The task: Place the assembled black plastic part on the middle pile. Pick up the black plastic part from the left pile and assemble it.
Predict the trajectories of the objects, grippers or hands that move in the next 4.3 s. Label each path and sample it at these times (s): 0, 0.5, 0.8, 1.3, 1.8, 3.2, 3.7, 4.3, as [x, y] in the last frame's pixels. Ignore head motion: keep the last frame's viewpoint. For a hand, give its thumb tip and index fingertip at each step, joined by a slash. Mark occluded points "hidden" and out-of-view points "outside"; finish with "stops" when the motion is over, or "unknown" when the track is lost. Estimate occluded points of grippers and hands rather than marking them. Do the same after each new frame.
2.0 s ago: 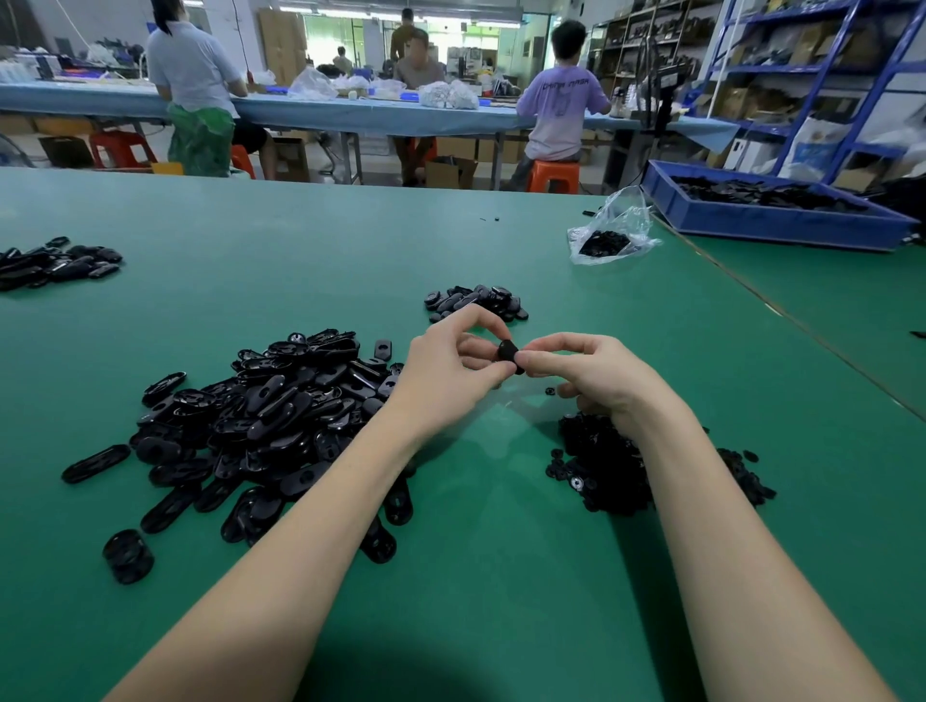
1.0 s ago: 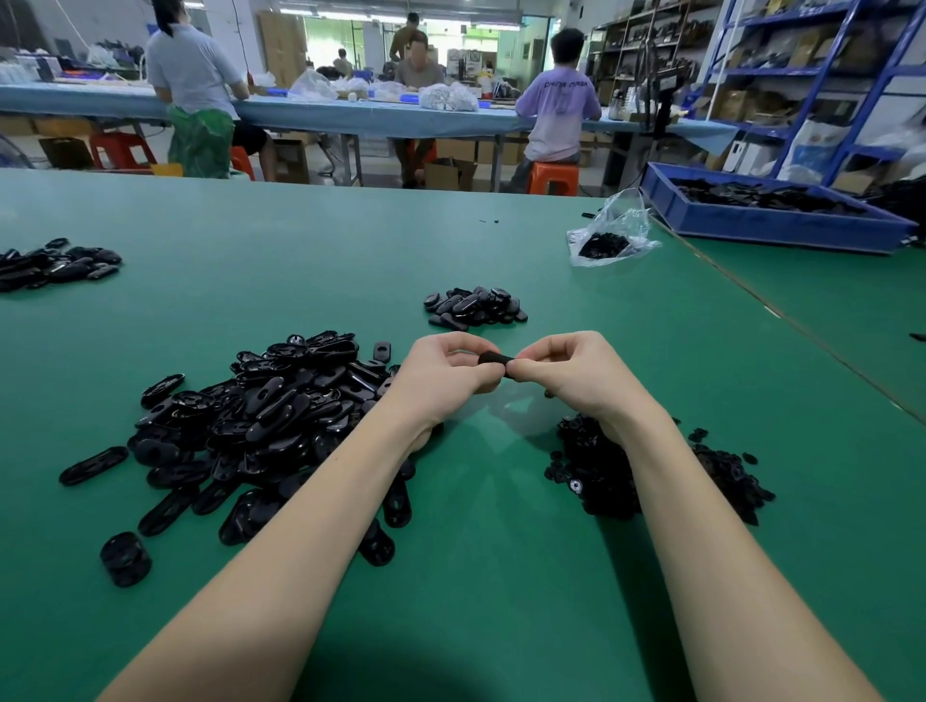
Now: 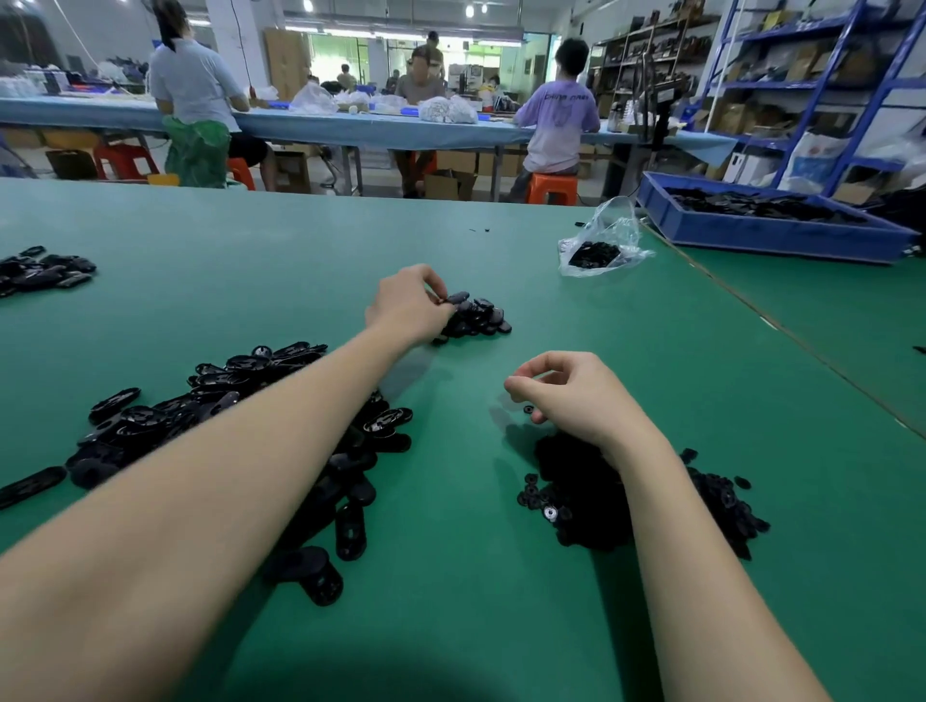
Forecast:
black oval plastic part: hidden hidden hidden hidden [457, 403] [464, 391] stops
left hand: [451, 306]/[447, 297] [450, 295]/[452, 292] [448, 316]/[448, 323] [419, 344]/[427, 369] [453, 380]/[464, 377] [473, 403]/[468, 383] stops
right hand: [508, 378]/[514, 383] [508, 383]/[509, 388] [485, 398]/[485, 400] [402, 424]/[386, 398] [464, 397]/[459, 405] [489, 368]/[476, 371] [478, 371]/[478, 375] [474, 381]/[480, 382]

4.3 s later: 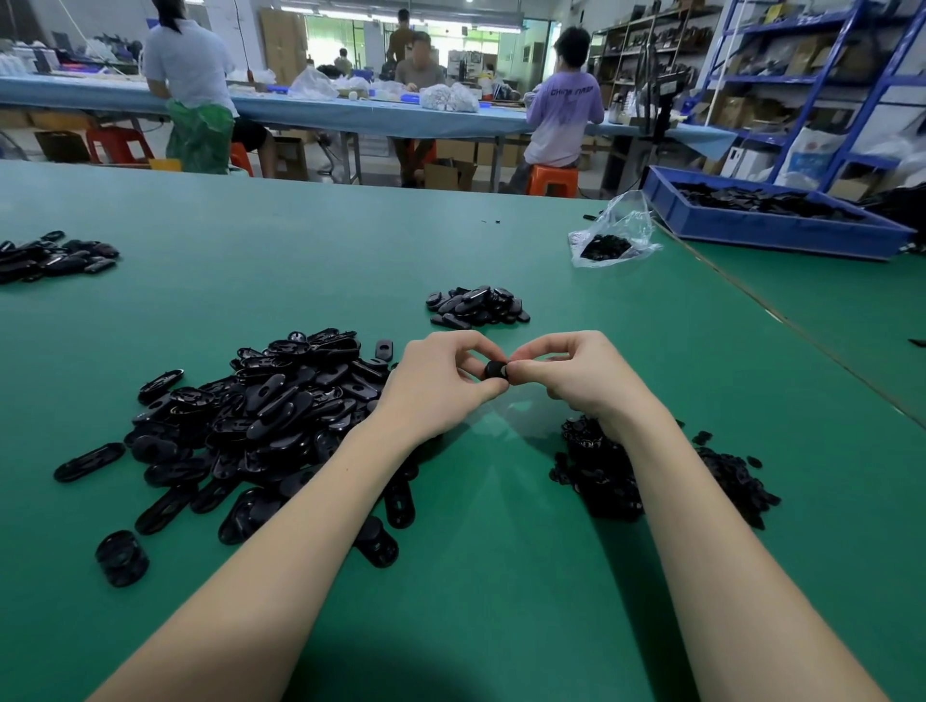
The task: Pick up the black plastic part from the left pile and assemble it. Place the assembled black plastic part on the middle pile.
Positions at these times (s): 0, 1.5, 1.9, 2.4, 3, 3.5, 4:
black oval plastic part: [496, 371] [500, 363] [500, 356] [475, 315] [462, 326] stops
left hand: [510, 383]/[508, 368] [502, 375]/[508, 362] [499, 366]/[501, 348] [473, 317]/[471, 308] [445, 315]/[449, 314] [428, 366]/[416, 339] [413, 374]/[409, 345]
right hand: [505, 366]/[511, 367] [509, 375]/[521, 377] [510, 364]/[518, 364] [532, 365]/[532, 369] [510, 378]/[507, 382] [490, 397]/[489, 403] [491, 399]/[491, 405]

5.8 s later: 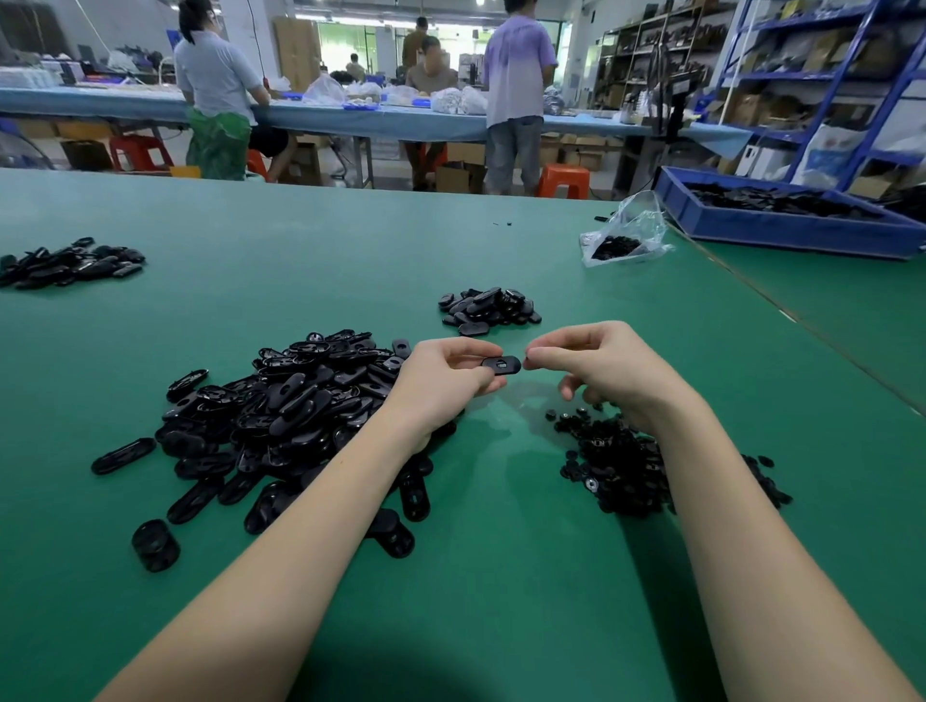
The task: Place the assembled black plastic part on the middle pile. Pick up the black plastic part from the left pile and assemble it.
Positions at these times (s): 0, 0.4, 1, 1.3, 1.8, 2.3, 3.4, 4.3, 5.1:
black oval plastic part: [499, 365] [505, 359] [509, 364] [510, 361] [506, 358] [497, 359] [467, 313] hidden hidden
left hand: [488, 378]/[502, 358] [496, 376]/[507, 354] [502, 380]/[511, 359] [509, 378]/[514, 354] [507, 371]/[510, 357] [502, 368]/[504, 355] [462, 319]/[466, 311] [430, 381]/[446, 380] [486, 334]/[495, 328]
right hand: [530, 355]/[531, 360] [526, 365]/[523, 360] [516, 366]/[522, 369] [517, 368]/[526, 367] [507, 367]/[518, 364] [509, 369]/[519, 371] [520, 371]/[524, 376] [505, 392]/[510, 396] [536, 361]/[531, 368]

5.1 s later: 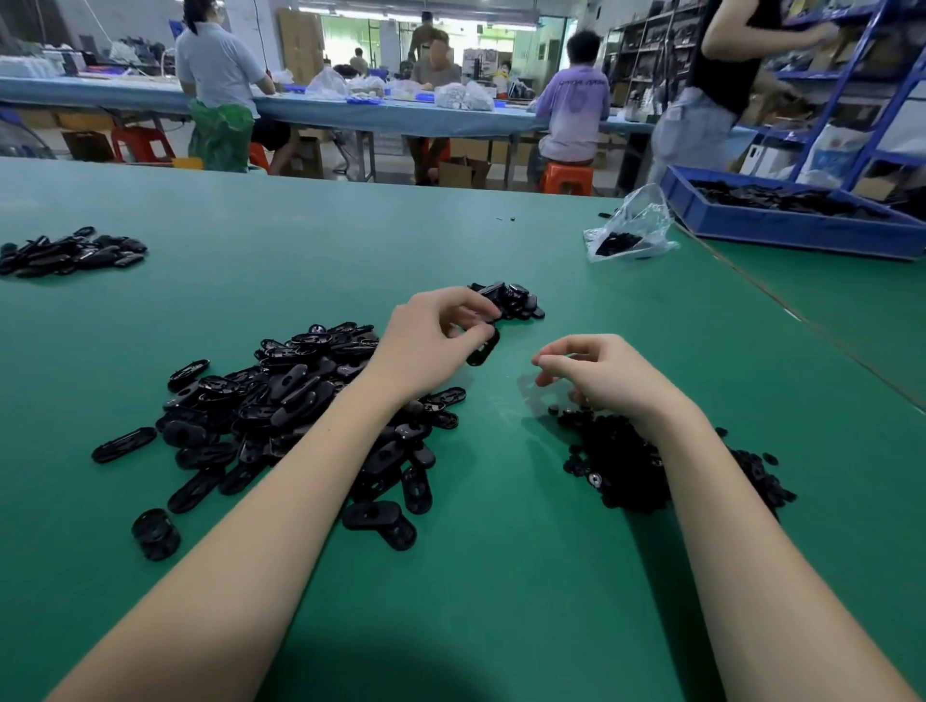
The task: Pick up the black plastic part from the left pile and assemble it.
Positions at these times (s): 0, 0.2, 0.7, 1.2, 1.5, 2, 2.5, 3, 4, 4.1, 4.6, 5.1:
black oval plastic part: [483, 346] [502, 355] [502, 346] [507, 351] [514, 350] [513, 345] [513, 345] [506, 342] [501, 344] [501, 347] [506, 353] [480, 302]
left hand: [490, 328]/[500, 321] [500, 345]/[513, 341] [499, 362]/[500, 338] [506, 366]/[505, 345] [505, 368]/[508, 347] [512, 365]/[510, 339] [506, 366]/[509, 344] [502, 355]/[505, 341] [504, 355]/[506, 341] [504, 356]/[505, 342] [504, 364]/[512, 348] [473, 300]/[476, 295]
right hand: [540, 355]/[534, 363] [540, 371]/[537, 377] [539, 379]/[545, 378] [540, 340]/[545, 341] [530, 343]/[535, 341] [529, 337]/[531, 338] [518, 344]/[524, 336] [510, 349]/[523, 345] [509, 354]/[522, 357] [508, 356]/[521, 357] [520, 354]/[526, 349] [528, 357]/[525, 365]

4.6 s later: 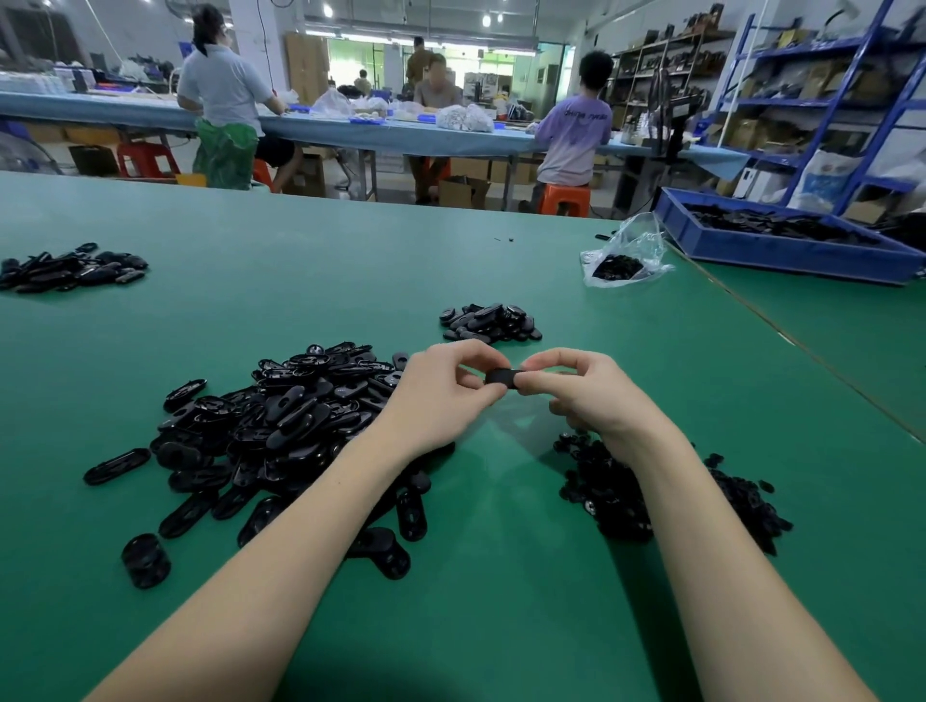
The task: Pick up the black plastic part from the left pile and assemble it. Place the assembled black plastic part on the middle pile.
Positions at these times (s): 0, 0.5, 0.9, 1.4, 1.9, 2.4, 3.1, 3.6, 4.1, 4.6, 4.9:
black oval plastic part: [503, 378] [477, 324] hidden hidden hidden hidden hidden hidden hidden hidden hidden
black oval plastic part: [399, 362] hidden hidden hidden hidden [480, 349] [517, 386] [525, 385] stops
left hand: [501, 388]/[509, 373] [471, 322]/[474, 318] [442, 317]/[459, 317] [406, 359]/[401, 350] [420, 372]/[403, 362] [490, 360]/[476, 329] [510, 402]/[519, 382] [510, 391]/[515, 380] [510, 384]/[524, 375] [511, 388]/[519, 377] [515, 393]/[523, 382]
right hand: [517, 378]/[523, 374] [525, 381]/[522, 389] [521, 385]/[519, 395] [495, 399]/[496, 407] [491, 406]/[492, 414] [524, 379]/[522, 389] [554, 453]/[553, 442] [537, 384]/[542, 387] stops

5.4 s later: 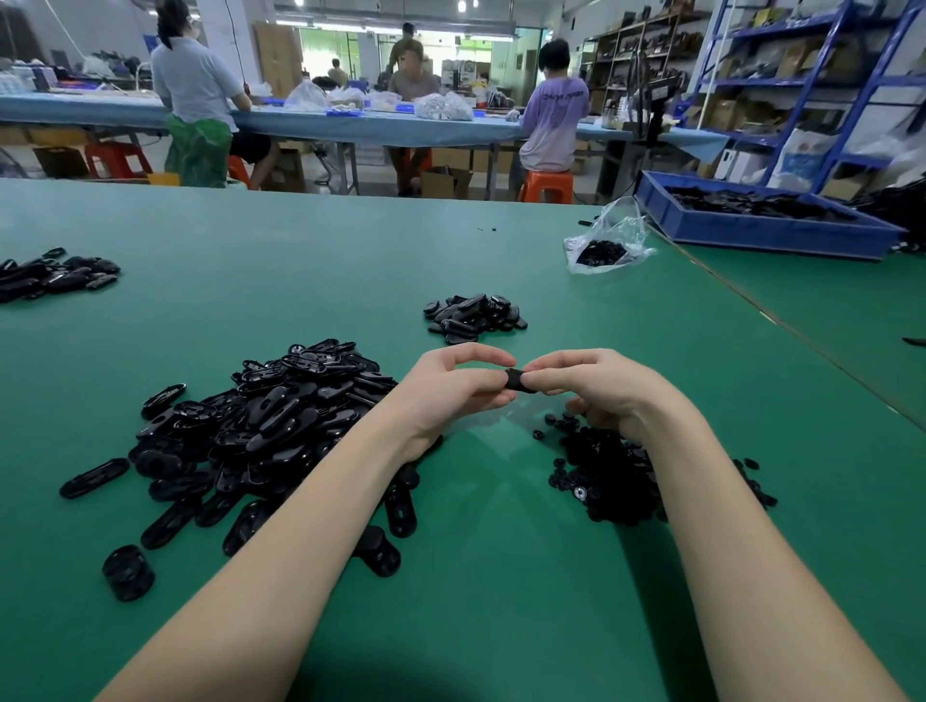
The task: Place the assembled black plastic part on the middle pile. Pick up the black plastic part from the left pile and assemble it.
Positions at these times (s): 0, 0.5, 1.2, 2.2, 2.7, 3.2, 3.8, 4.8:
black oval plastic part: [518, 381] [507, 382] [504, 389] [501, 383] [472, 304] hidden hidden hidden
black oval plastic part: hidden hidden hidden hidden hidden hidden [408, 396] [469, 374]
left hand: [505, 381]/[512, 367] [504, 397]/[510, 379] [506, 398]/[508, 386] [497, 392]/[502, 377] [465, 306]/[468, 301] [459, 308]/[456, 307] [415, 402]/[425, 389] [459, 380]/[475, 368]
right hand: [518, 379]/[522, 377] [510, 392]/[516, 385] [514, 395]/[517, 389] [510, 384]/[517, 380] [521, 388]/[524, 387] [517, 390]/[520, 393] [502, 403]/[505, 407] [521, 399]/[523, 396]

